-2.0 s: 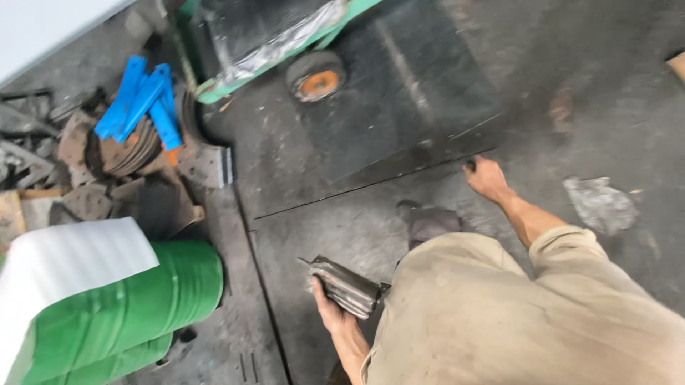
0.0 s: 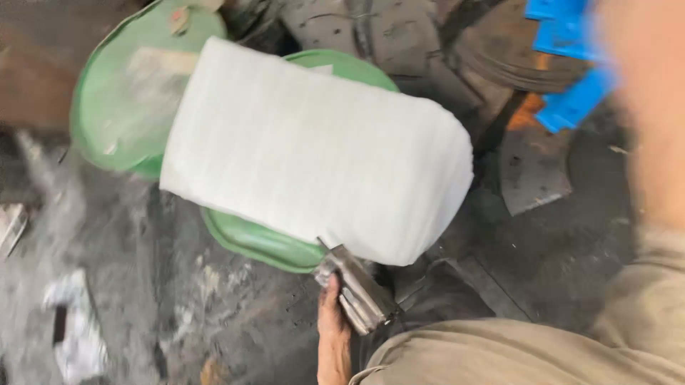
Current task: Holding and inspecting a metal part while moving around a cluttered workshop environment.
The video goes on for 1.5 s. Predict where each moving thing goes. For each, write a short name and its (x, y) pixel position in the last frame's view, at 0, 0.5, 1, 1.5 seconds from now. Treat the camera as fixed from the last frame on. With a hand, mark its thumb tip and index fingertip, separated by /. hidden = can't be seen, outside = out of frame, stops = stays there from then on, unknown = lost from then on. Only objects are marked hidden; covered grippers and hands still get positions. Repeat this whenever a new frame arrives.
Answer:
plastic-wrapped remote control with antenna: (355, 289) (329, 258) (343, 303) (346, 300)
left hand: (334, 273)/(344, 264) (310, 242)/(325, 231) (349, 275)/(362, 276) (350, 275)/(365, 270)

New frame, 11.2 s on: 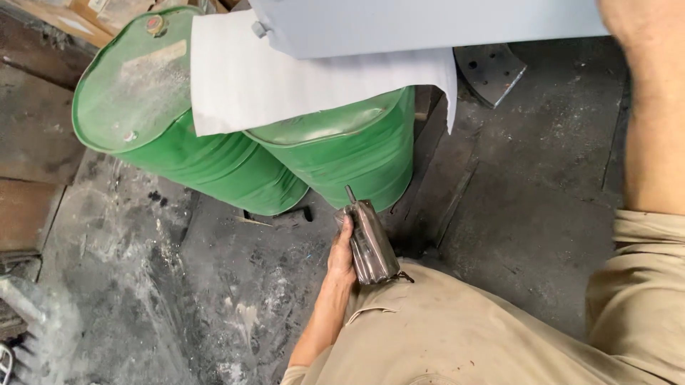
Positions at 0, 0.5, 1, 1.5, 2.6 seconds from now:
plastic-wrapped remote control with antenna: (369, 242) (339, 246) (305, 217) (282, 178) (292, 179)
large light-grey metal tank: hidden hidden hidden (360, 145) (419, 190)
left hand: (346, 219)/(361, 217) (312, 227)/(330, 224) (287, 206)/(299, 202) (276, 187)/(267, 166) (283, 186)/(289, 156)

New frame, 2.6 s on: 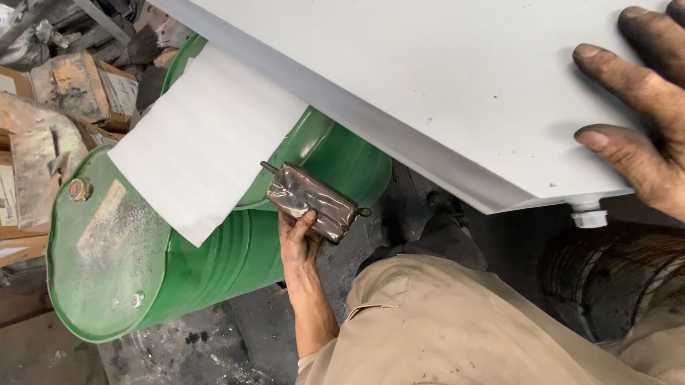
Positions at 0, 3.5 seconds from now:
plastic-wrapped remote control with antenna: (312, 202) outside
left hand: (312, 213)/(291, 187) outside

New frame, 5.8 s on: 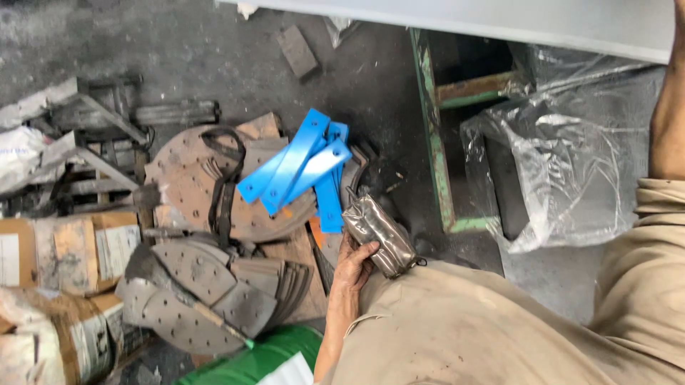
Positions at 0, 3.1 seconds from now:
plastic-wrapped remote control with antenna: (380, 235) outside
left hand: (376, 247)/(361, 215) outside

